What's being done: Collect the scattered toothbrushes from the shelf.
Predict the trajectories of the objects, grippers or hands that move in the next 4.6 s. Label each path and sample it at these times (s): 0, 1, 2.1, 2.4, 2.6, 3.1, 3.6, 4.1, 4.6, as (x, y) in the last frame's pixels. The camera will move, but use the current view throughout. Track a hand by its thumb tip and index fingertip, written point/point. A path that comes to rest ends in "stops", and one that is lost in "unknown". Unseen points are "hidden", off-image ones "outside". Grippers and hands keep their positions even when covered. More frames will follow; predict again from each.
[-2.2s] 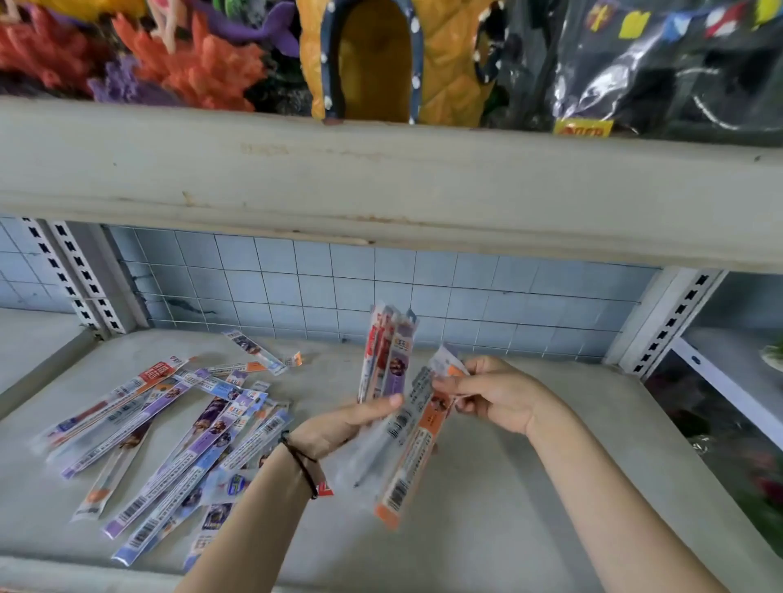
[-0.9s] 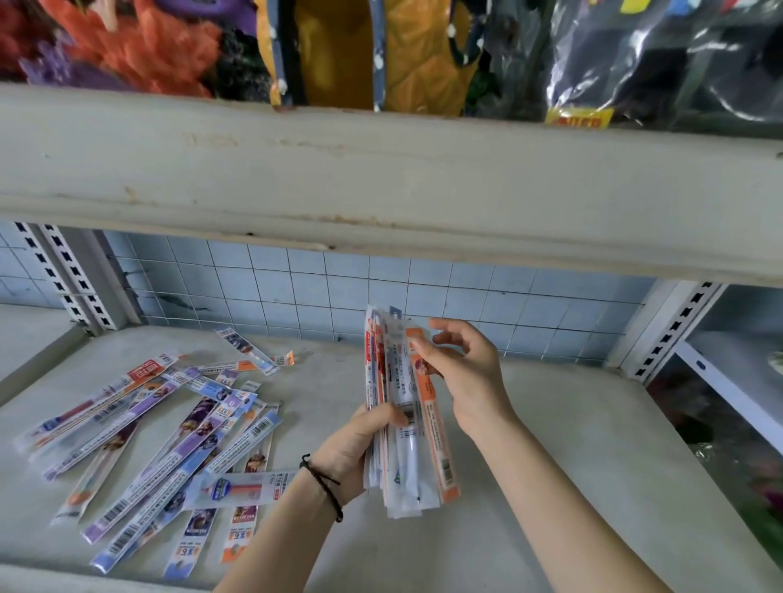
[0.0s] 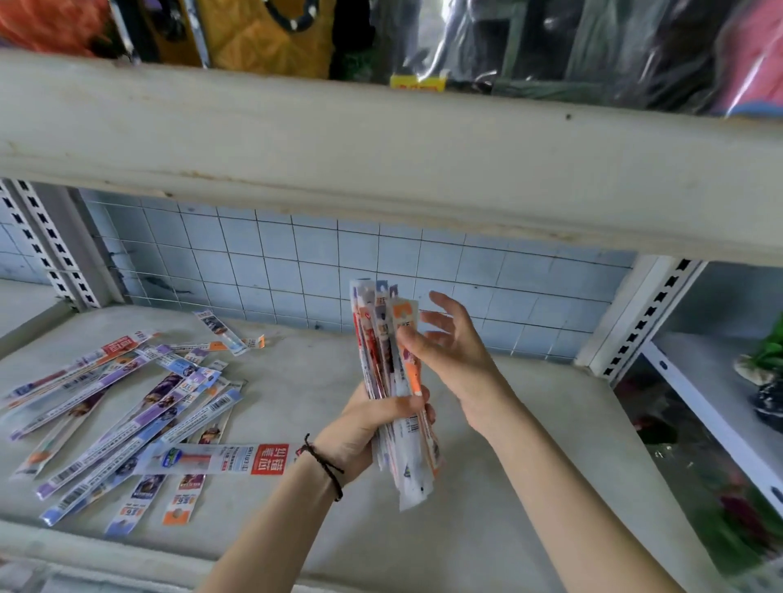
large bundle of packaged toothbrushes: (394, 389) (447, 388) (441, 374) (442, 383) (439, 382) (400, 391) (188, 353) (22, 351) (84, 381)
clear toothbrush packet with red label: (220, 460) (220, 460) (220, 460) (220, 460) (220, 460) (220, 460) (220, 460) (220, 460) (242, 458)
left hand: (429, 415)/(423, 388) (473, 439)/(469, 400) (459, 427)/(446, 381) (479, 436)/(439, 370) (465, 433)/(457, 395) (429, 438)/(427, 408) (212, 406)/(221, 375) (36, 379)/(79, 372) (101, 406)/(128, 395)
right hand: (396, 335)/(420, 293) (456, 383)/(441, 300) (421, 362)/(475, 277) (415, 381)/(458, 295) (414, 368)/(453, 293) (369, 342)/(394, 292) (160, 298)/(219, 256) (176, 409)/(207, 388) (261, 474)/(267, 443)

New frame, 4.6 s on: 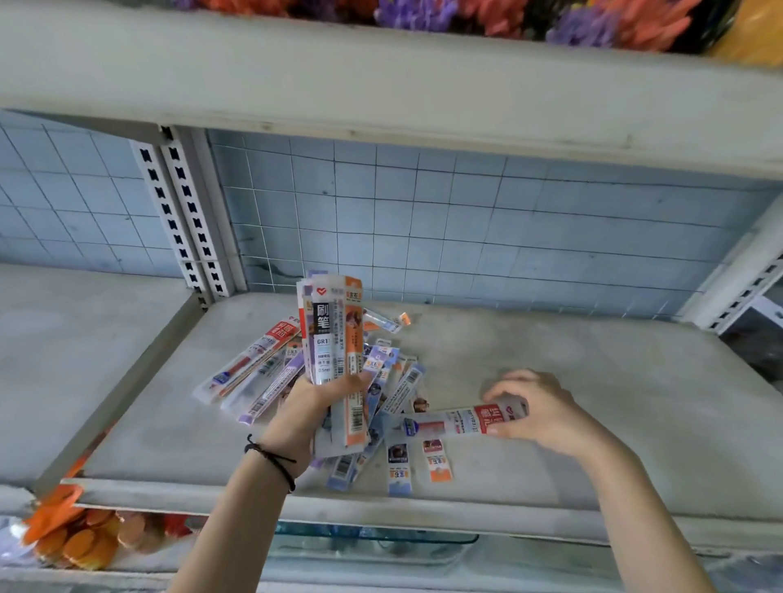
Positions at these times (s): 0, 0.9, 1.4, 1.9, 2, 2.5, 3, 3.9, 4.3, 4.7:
large bundle of packaged toothbrushes: (334, 362) (322, 344) (271, 345) (281, 337) (280, 337) (281, 335) (286, 336) (300, 348) (272, 339) (281, 330)
clear toothbrush packet with red label: (459, 422) (359, 371) (293, 358) (300, 350) (299, 350) (300, 345) (307, 345) hidden hidden hidden
purple toothbrush packet: (371, 373) (371, 373) (371, 373) (371, 373) (371, 373) (358, 398) (385, 375) (314, 338) (288, 326) (298, 314)
blue toothbrush packet: (363, 422) (363, 422) (363, 422) (363, 422) (363, 422) (373, 424) (375, 395) (294, 349) (274, 343) hidden
blue-tipped cartoon toothbrush packet: (398, 455) (398, 455) (398, 455) (392, 429) (389, 428) (389, 411) (390, 394) (322, 345) (350, 310) (290, 316)
left hand: (371, 382)/(365, 372) (355, 370)/(362, 351) (299, 361)/(312, 341) (306, 355)/(317, 339) (305, 354)/(316, 338) (304, 351)/(314, 333) (315, 355)/(324, 336) (318, 372)/(339, 349) (290, 357)/(316, 348) (309, 337)/(328, 331)
right hand: (482, 434)/(479, 406) (358, 322)/(373, 293) (349, 337)/(374, 332) (359, 377)/(392, 322) (359, 366)/(396, 326) (335, 378)/(382, 342) (371, 358)/(384, 333) (336, 298)/(347, 301) (389, 295)/(389, 296) (329, 331)/(340, 334)

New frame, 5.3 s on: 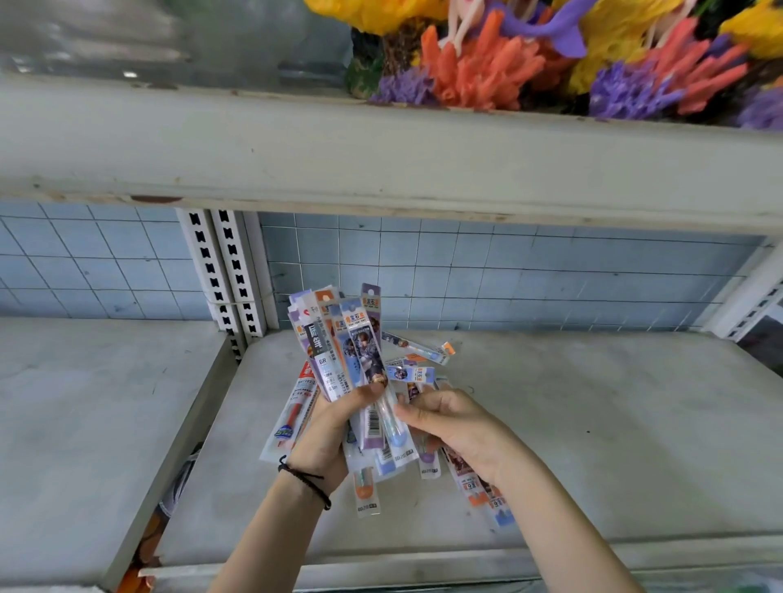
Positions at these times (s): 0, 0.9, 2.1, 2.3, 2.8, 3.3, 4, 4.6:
large bundle of packaged toothbrushes: (355, 384) (343, 384) (322, 376) (319, 376) (344, 372) (360, 355) (416, 393) (422, 392)
orange-tipped cartoon toothbrush packets: (465, 471) (469, 448) (401, 369) (388, 368) (374, 375) (383, 363) (435, 406) (447, 406)
left hand: (387, 392)/(386, 367) (374, 397)/(380, 388) (368, 380)/(360, 365) (360, 371)/(358, 359) (381, 368)/(371, 357) (400, 363)/(393, 346) (449, 423)/(442, 382) (451, 448)/(420, 365)
right hand: (389, 409)/(398, 428) (437, 421)/(455, 419) (403, 379)/(407, 367) (392, 379)/(394, 367) (385, 388)/(381, 380) (437, 364)/(416, 349) (388, 371)/(447, 286) (401, 358)/(447, 290)

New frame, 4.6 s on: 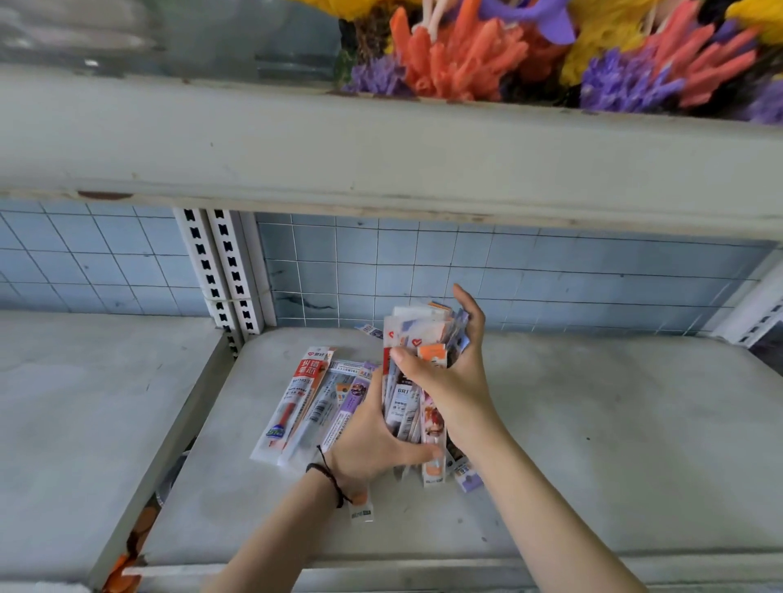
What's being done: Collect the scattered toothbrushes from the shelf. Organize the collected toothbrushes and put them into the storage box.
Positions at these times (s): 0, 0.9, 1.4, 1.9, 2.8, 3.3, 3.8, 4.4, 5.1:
large bundle of packaged toothbrushes: (416, 394) (358, 360) (141, 397) (91, 416) (74, 415) (51, 413) stops
light blue toothbrush packet: (395, 374) (395, 374) (395, 374) (395, 374) (395, 374) (395, 374) (395, 374) (403, 347) (392, 374)
left hand: (443, 453)/(415, 367) (376, 425)/(384, 371) (81, 427)/(65, 353) outside/(14, 366) (2, 385)/(34, 379) (270, 436)/(271, 412) (357, 453)/(352, 417) (364, 391)/(358, 361) (395, 379)/(399, 385)
right hand: (393, 360)/(442, 290) (313, 320)/(342, 245) (85, 326)/(132, 299) (25, 340)/(78, 325) (100, 371)/(127, 351) (316, 425)/(329, 389) (418, 411)/(430, 381) (440, 347)/(442, 351) (425, 365)/(434, 364)

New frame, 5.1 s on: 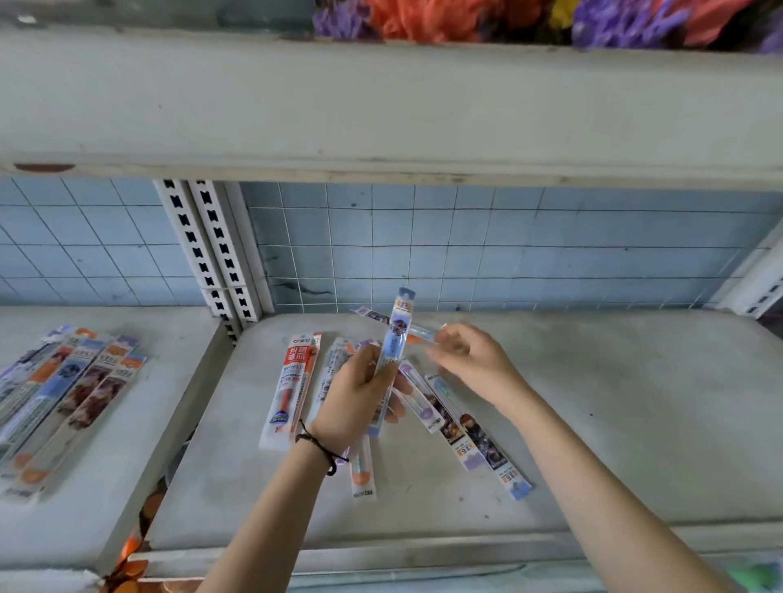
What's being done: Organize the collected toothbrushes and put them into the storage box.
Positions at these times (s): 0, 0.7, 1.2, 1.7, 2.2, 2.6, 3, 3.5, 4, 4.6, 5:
light blue toothbrush packet: (390, 357) (355, 361) (375, 361) (398, 361) hidden hidden hidden hidden hidden hidden hidden
purple cartoon toothbrush packet: (414, 397) (395, 371) (368, 341) (385, 376) (359, 387) (336, 369) hidden hidden hidden hidden hidden
purple and blue cartoon toothbrush packets: (471, 434) (437, 394) (422, 415) (430, 368) (415, 384) (410, 332) (338, 364) (303, 361) (316, 364) (336, 370) (329, 378)
white cartoon toothbrush packet: (398, 324) (398, 324) (398, 324) (398, 324) (398, 324) (398, 324) (398, 324) (391, 326) (428, 355) (376, 356) (423, 327)
orange toothbrush packet: hidden (384, 344) (384, 344) (384, 344) (384, 344) (384, 344) (384, 344) (384, 344) (416, 364) (368, 399) (353, 379)
left hand: (393, 362)/(397, 368) (359, 362)/(366, 369) (389, 341)/(398, 348) (423, 389)/(424, 388) (392, 418)/(391, 398) (381, 356)/(385, 346) (349, 340)/(362, 356) (304, 335)/(326, 352) (321, 339)/(338, 355) (349, 359)/(367, 351) (340, 355)/(359, 345)
right hand: (423, 347)/(433, 345) (439, 401)/(439, 402) (394, 384)/(385, 369) (428, 329)/(429, 330) (447, 355)/(447, 348) (442, 357)/(446, 348) (389, 381)/(391, 390) (419, 338)/(409, 331) (456, 384)/(447, 367) (392, 418)/(395, 402) (420, 380)/(432, 386)

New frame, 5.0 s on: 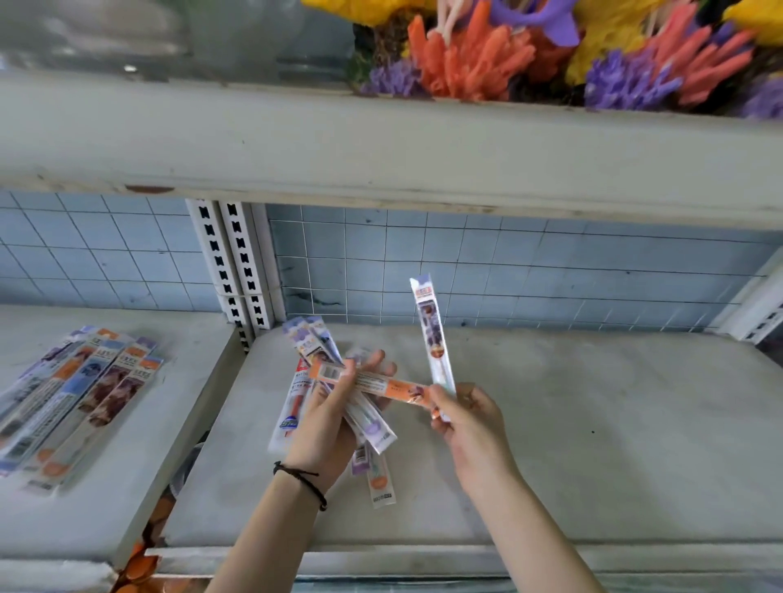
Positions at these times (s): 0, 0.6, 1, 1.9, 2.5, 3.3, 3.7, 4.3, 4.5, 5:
purple and blue cartoon toothbrush packets: (343, 385) (379, 411) (369, 409) (324, 390) (279, 394) (304, 399) (245, 401) (236, 417) (265, 417) (276, 419)
white cartoon toothbrush packet: (433, 340) (409, 336) (423, 316) (326, 387) (277, 396) (300, 404) hidden hidden hidden hidden
orange toothbrush packet: (373, 384) (392, 425) (392, 405) hidden hidden hidden hidden hidden hidden hidden
purple and orange toothbrush packets: hidden hidden hidden hidden (353, 419) (361, 399) (268, 409) (254, 423) (280, 428) (294, 428)
red-label and clear toothbrush packets: (292, 403) (292, 403) (292, 403) (292, 403) (292, 403) (292, 403) (292, 403) (322, 395) (343, 410) (351, 406)
left hand: (354, 364)/(371, 355) (402, 399)/(430, 406) (399, 408)/(414, 393) (334, 362)/(351, 364) (308, 367)/(297, 387) (326, 380)/(340, 369) (262, 378)/(274, 371) (267, 378)/(257, 390) (295, 388)/(303, 381) (306, 391)/(316, 383)
right hand: (429, 391)/(441, 397) (437, 375)/(453, 376) (441, 360)/(450, 367) (357, 423)/(364, 439) (347, 419)/(343, 410) (357, 398)/(358, 379) (303, 394)/(309, 411) (341, 417)/(335, 414) (381, 428)/(367, 419) (377, 420)/(389, 418)

